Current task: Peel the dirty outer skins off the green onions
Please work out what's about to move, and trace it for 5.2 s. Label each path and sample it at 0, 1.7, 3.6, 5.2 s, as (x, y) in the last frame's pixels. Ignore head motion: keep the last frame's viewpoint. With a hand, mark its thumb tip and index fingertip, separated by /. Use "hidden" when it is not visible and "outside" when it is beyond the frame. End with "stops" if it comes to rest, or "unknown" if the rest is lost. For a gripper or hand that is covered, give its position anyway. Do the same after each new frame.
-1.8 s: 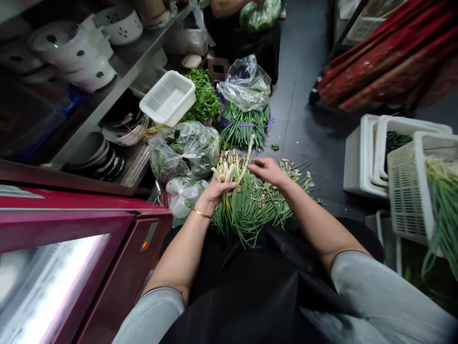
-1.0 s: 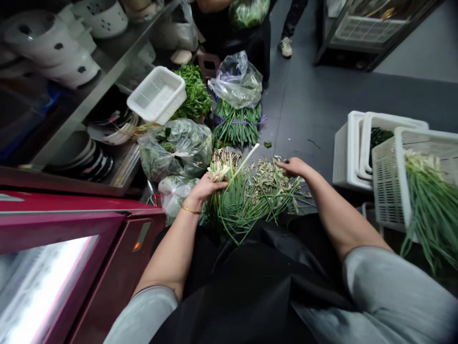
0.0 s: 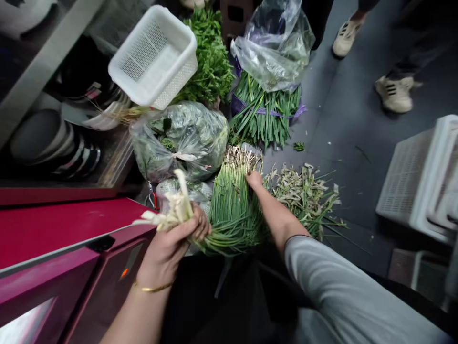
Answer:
bunch of peeled green onions: (197, 229) (243, 268) (216, 228) (234, 264)
left hand: (200, 219)/(199, 220) (259, 279)/(248, 258) (226, 228)/(222, 228) (252, 268)/(246, 245)

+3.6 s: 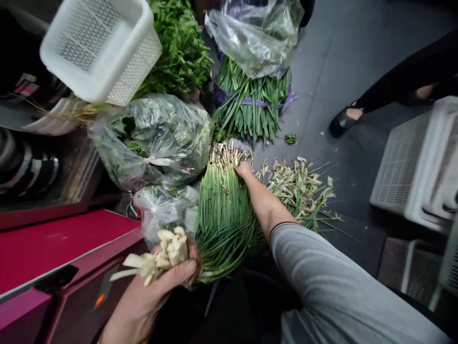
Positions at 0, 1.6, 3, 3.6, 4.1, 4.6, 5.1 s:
bunch of peeled green onions: (182, 260) (203, 313) (233, 322) (245, 299) outside (173, 269) (200, 301)
left hand: (194, 260)/(193, 256) (224, 322)/(220, 281) (277, 342)/(255, 276) (274, 314)/(258, 274) unknown

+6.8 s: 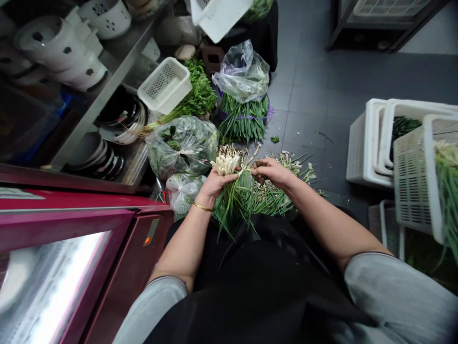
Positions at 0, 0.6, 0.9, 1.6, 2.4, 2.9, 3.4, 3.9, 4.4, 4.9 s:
bunch of peeled green onions: (228, 182) (231, 187) (231, 183) (239, 189) (200, 186) (201, 169) (222, 178) (235, 186) (229, 184) (235, 184)
single green onion: hidden hidden hidden hidden hidden hidden (242, 160) (249, 173) (243, 169) (247, 175)
left hand: (240, 176)/(237, 169) (240, 189)/(239, 183) (239, 185)/(238, 178) (250, 192)/(248, 184) (205, 184)/(207, 184) (206, 168)/(207, 168) (231, 169)/(227, 166) (248, 182)/(244, 175) (239, 183)/(236, 176) (247, 181)/(242, 174)
right hand: (249, 173)/(253, 172) (353, 114)/(336, 125) (275, 157)/(275, 154) (250, 160)/(252, 166) (256, 164)/(255, 165) (234, 162)/(235, 162) (238, 167)/(246, 166) (247, 177)/(253, 181) (351, 115)/(341, 126) (245, 180)/(248, 184)

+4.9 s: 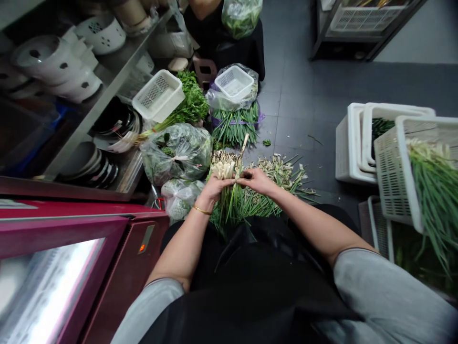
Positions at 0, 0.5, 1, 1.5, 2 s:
bunch of peeled green onions: (226, 185) (226, 184) (221, 180) (207, 178) (231, 179)
single green onion: (238, 176) (236, 176) (253, 185) (292, 164) (242, 181)
left hand: (237, 181)/(233, 176) (237, 179)/(233, 173) (233, 171)/(228, 169) (211, 166)/(208, 167) (246, 174)/(241, 170)
right hand: (235, 181)/(240, 185) (236, 184)/(242, 191) (239, 183)/(241, 181) (289, 167)/(288, 169) (241, 177)/(245, 182)

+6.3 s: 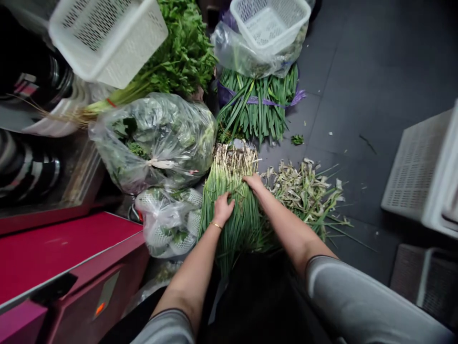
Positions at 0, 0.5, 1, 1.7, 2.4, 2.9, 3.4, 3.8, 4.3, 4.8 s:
bunch of unpeeled green onions: (245, 196) (277, 245) hidden outside (383, 341) outside outside hidden (409, 335) outside

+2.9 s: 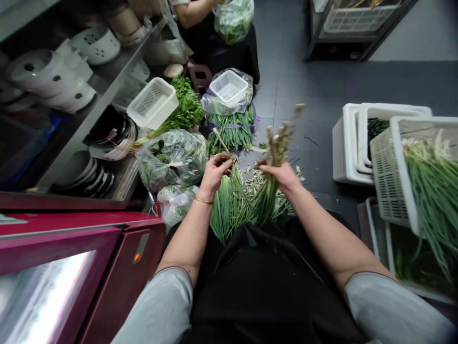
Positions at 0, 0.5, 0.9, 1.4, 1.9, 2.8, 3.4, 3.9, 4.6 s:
bunch of unpeeled green onions: (272, 176) (271, 178) (297, 178) (272, 181) (286, 183) (281, 182) (282, 186) (301, 188) (290, 187)
left hand: (232, 160)/(228, 159) (249, 180)/(249, 174) (232, 187)/(228, 187) (256, 168)/(250, 172) (241, 157)/(239, 161) (261, 168)/(256, 166) (253, 161)/(248, 170) unknown
right hand: (260, 167)/(261, 162) (260, 176)/(261, 173) (299, 166)/(296, 168) (259, 175)/(262, 169) (271, 177)/(275, 176) (266, 176)/(269, 173) (268, 183)/(270, 180) (291, 185)/(291, 182) (276, 181)/(279, 178)

